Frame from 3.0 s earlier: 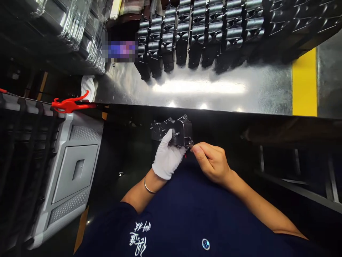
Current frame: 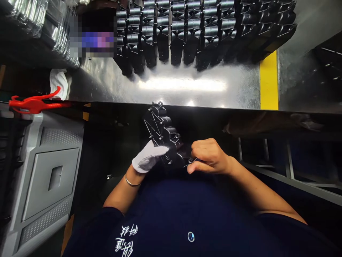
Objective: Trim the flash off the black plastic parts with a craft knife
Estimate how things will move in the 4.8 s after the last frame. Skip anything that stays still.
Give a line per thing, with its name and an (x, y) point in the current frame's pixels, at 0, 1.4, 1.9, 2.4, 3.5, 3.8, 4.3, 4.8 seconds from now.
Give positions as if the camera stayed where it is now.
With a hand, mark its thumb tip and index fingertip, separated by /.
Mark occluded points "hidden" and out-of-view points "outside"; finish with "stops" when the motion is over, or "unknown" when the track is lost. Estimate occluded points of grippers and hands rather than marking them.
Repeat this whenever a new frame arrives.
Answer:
black plastic molded part: (166, 138) (176, 146) (157, 131) (162, 134) (162, 140) (165, 142) (169, 142) (176, 145)
craft knife: (193, 158) (217, 134) (198, 133) (197, 140) (193, 141) (189, 139) (213, 127) (213, 135)
left hand: (169, 149)/(171, 131) (171, 142)/(183, 149) (166, 137)/(166, 134) (165, 136)/(166, 131) (168, 140)/(169, 140) (168, 141)/(171, 134) (166, 137)/(170, 136) (172, 141)/(174, 140)
right hand: (186, 172)/(197, 163) (196, 144)/(196, 121) (184, 133)/(180, 130) (183, 133)/(185, 136) (181, 152)/(194, 143) (182, 145)/(194, 144) (190, 135)/(200, 136) (197, 146)/(216, 147)

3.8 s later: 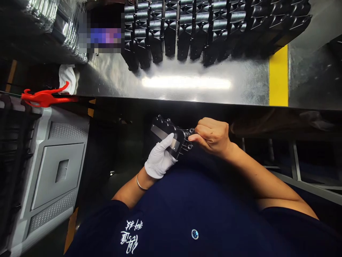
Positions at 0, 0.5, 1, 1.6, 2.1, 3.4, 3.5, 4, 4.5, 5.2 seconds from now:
black plastic molded part: (171, 137) (175, 137) (182, 140) (168, 129) (167, 129) (171, 131) (171, 131) (169, 131) (170, 129) (158, 125)
craft knife: (196, 133) (221, 121) (221, 129) (195, 129) (198, 133) (198, 131) (197, 130) (198, 132) (196, 129) (193, 136)
left hand: (173, 136)/(177, 129) (172, 132)/(177, 131) (178, 136)/(180, 135) (168, 131)/(171, 121) (173, 129)/(175, 129) (179, 130)/(177, 140) (178, 130)/(177, 139) (175, 129)/(174, 135) (177, 129)/(176, 139) (176, 136)/(165, 116)
right hand: (189, 138)/(201, 139) (198, 129)/(207, 131) (204, 139)/(223, 142) (197, 124)/(191, 134) (192, 127)/(191, 138) (197, 131)/(192, 138) (195, 129)/(191, 137) (199, 132)/(192, 139) (194, 128)/(189, 135) (193, 135)/(197, 149)

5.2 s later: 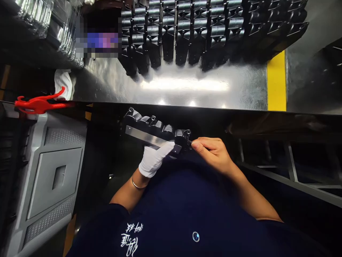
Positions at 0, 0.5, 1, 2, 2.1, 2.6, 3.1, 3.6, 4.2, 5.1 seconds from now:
black plastic molded part: (156, 133) (154, 134) (156, 136) (169, 140) (171, 142) (168, 139) (167, 140) (168, 141) (186, 143) (181, 163)
craft knife: (192, 144) (193, 142) (195, 138) (224, 141) (222, 142) (220, 144) (218, 144) (216, 147) (210, 148) (199, 148)
left hand: (175, 143)/(163, 123) (173, 145)/(163, 123) (172, 139)/(169, 135) (177, 144)/(179, 141) (178, 144)/(180, 143) (178, 145)/(179, 138) (172, 142)/(174, 139) (172, 142)/(176, 141) (177, 144)/(181, 145) (186, 150)/(181, 156)
right hand: (192, 143)/(196, 157) (191, 139)/(200, 153) (196, 137)/(195, 139) (197, 157)/(204, 153) (195, 158)/(203, 152) (192, 154)/(205, 157) (193, 155)/(202, 156) (194, 161)/(210, 163) (189, 156)/(186, 135) (189, 146)/(187, 148)

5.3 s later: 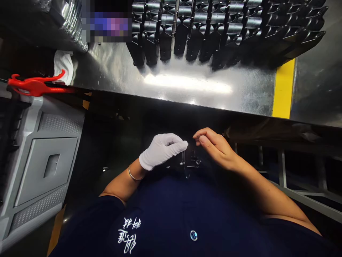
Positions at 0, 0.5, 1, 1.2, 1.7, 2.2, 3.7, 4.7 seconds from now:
black plastic molded part: (185, 158) (185, 155) (186, 158) (186, 158) (185, 156) (185, 155) (183, 148) (175, 146)
craft knife: (200, 141) (197, 147) (197, 149) (198, 149) (201, 152) (199, 150) (201, 148) (210, 142)
left hand: (188, 145)/(182, 151) (186, 142)/(181, 147) (188, 142)/(181, 149) (188, 142)/(181, 148) (187, 141)/(181, 147) (187, 140)/(180, 146) (186, 130)/(180, 140) (179, 122)/(175, 137)
right hand: (196, 139)/(193, 143) (196, 145)/(204, 158) (198, 148)/(203, 159) (198, 150)/(201, 160) (204, 150)/(202, 162) (201, 150)/(201, 160) (194, 154)/(205, 156) (200, 140)/(198, 144)

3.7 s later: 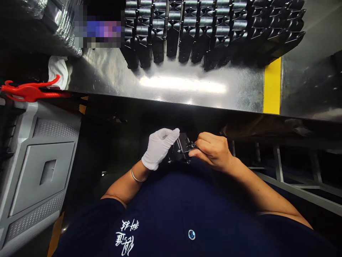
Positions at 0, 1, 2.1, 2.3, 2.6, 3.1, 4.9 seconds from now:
black plastic molded part: (181, 148) (172, 146) (177, 145) (180, 147) (183, 149) (181, 147) outside
craft knife: (197, 146) (205, 140) (198, 146) (196, 148) (199, 154) (198, 149) (227, 105)
left hand: (181, 129)/(176, 139) (175, 122)/(171, 137) (177, 123)/(169, 139) (179, 127)/(174, 138) (182, 129)/(175, 138) (181, 129)/(175, 139) unknown
right hand: (190, 153)/(201, 153) (195, 138)/(194, 142) (193, 145)/(204, 157) (194, 150)/(206, 160) (202, 159)/(207, 170) (193, 152)/(206, 158) (232, 101)/(225, 113)

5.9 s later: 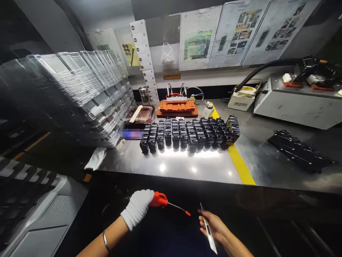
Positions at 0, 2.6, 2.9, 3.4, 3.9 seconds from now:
black plastic molded part: (233, 128) (230, 126) (232, 128) (244, 156) (194, 166)
craft knife: (208, 228) (123, 154) stops
red air blow gun: (158, 199) (306, 213) (332, 229) (333, 192) (335, 157)
left hand: (154, 199)/(152, 201) (239, 141)/(239, 134) (242, 144)/(241, 137) (247, 165)/(248, 158) (197, 176)/(189, 165)
right hand: (195, 211)/(196, 212) (285, 213)/(279, 228) (290, 215)/(274, 212) unknown

